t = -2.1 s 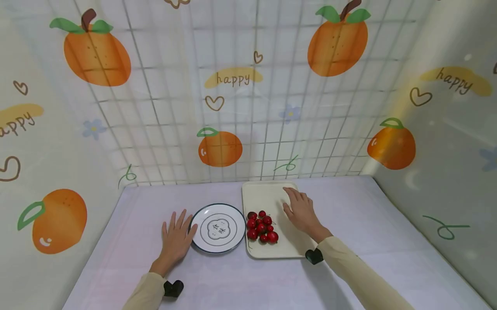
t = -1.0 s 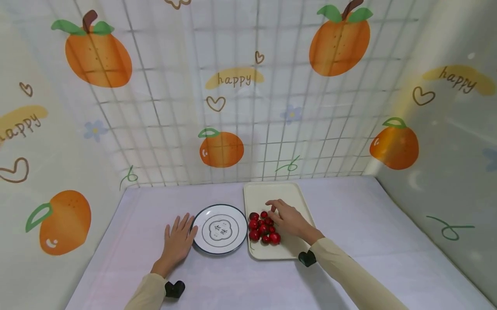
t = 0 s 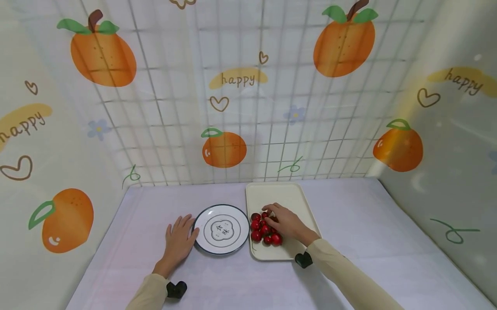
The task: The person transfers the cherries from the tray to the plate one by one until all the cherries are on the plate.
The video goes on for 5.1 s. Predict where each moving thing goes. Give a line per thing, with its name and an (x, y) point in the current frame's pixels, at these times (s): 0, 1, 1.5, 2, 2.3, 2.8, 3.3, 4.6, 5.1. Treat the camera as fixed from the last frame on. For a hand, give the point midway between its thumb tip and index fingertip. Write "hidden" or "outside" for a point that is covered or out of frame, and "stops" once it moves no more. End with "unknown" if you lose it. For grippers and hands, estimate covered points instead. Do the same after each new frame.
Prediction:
red cherry: (272, 218) (271, 210) (259, 207) (248, 208) (242, 214) (238, 216) (229, 216) stops
small red cherry: (265, 215) (265, 215) hidden hidden hidden hidden hidden (263, 207) (255, 205)
right hand: (279, 212) (277, 206) (269, 206) (259, 208) (254, 213) (253, 215) (266, 208) (274, 208) (266, 206)

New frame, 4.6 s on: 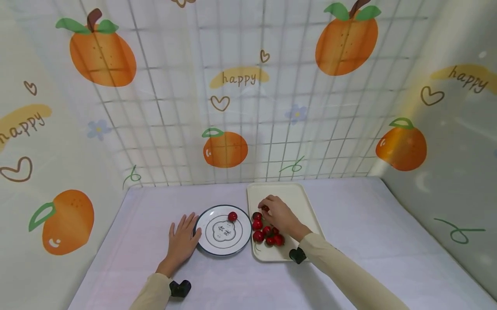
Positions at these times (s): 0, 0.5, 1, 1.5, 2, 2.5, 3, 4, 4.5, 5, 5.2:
small red cherry: (265, 208) (255, 206) (246, 210) (240, 215) (238, 218) (232, 222) stops
dark red cherry: (257, 217) (257, 217) (257, 217) (257, 217) (257, 217) (257, 217) (257, 217) (258, 214) (257, 213) (250, 212) (248, 212)
right hand: (276, 208) (268, 207) (260, 211) (255, 215) (255, 216) (265, 209) (271, 211) (269, 212) (267, 213) (262, 211) (259, 212)

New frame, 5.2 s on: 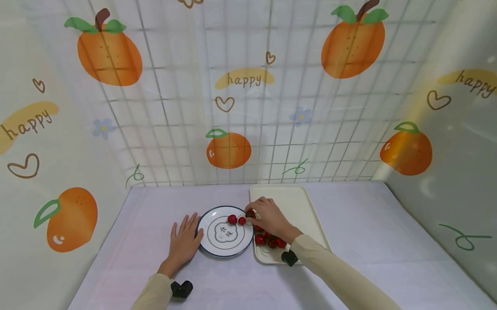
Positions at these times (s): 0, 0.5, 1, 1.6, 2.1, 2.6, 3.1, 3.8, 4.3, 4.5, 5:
dark red cherry: (250, 214) (241, 218) (240, 218) (235, 219) stops
red cherry: (260, 228) (260, 228) (260, 228) (260, 228) (260, 228) (261, 219) (261, 217) (256, 214) (246, 215) (245, 216) (243, 219)
right hand: (262, 214) (254, 218) (255, 217) (271, 211) (274, 214) (273, 218) (273, 214) (265, 214) (257, 216) stops

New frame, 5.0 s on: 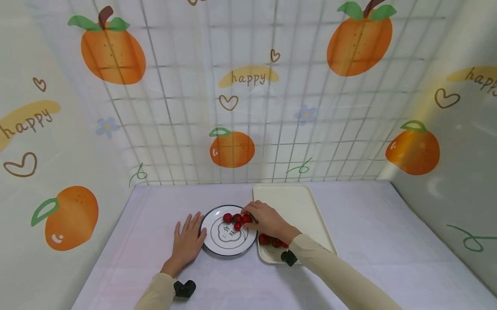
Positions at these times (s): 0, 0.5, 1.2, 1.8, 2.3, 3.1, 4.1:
red cherry: (246, 219) (243, 228) stops
small red cherry: hidden (260, 219) (262, 215) (258, 210) (253, 212) (247, 218) (243, 222)
right hand: (259, 218) (269, 215) (274, 214) (270, 211) (265, 212) (260, 218) (275, 216)

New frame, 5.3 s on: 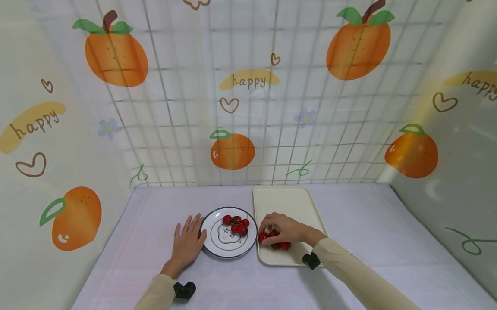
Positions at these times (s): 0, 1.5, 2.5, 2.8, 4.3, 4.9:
red cherry: (263, 238) (254, 220) (247, 223) stops
right hand: (276, 235) (267, 219) (261, 221) (263, 219) (299, 216) (300, 221)

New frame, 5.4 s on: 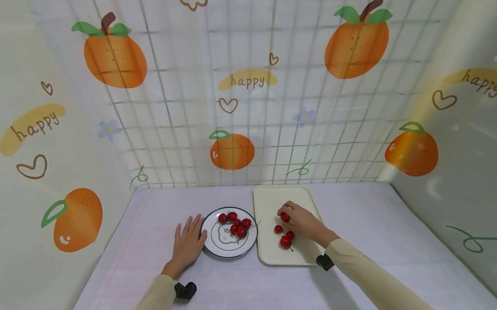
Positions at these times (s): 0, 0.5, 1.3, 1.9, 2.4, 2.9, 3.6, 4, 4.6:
red cherry: (285, 216) (277, 213) (268, 215) (259, 216) (252, 219) (247, 221) stops
right hand: (295, 217) (288, 214) (279, 215) (270, 217) (266, 219) (262, 221) (275, 215) (287, 215) (290, 225)

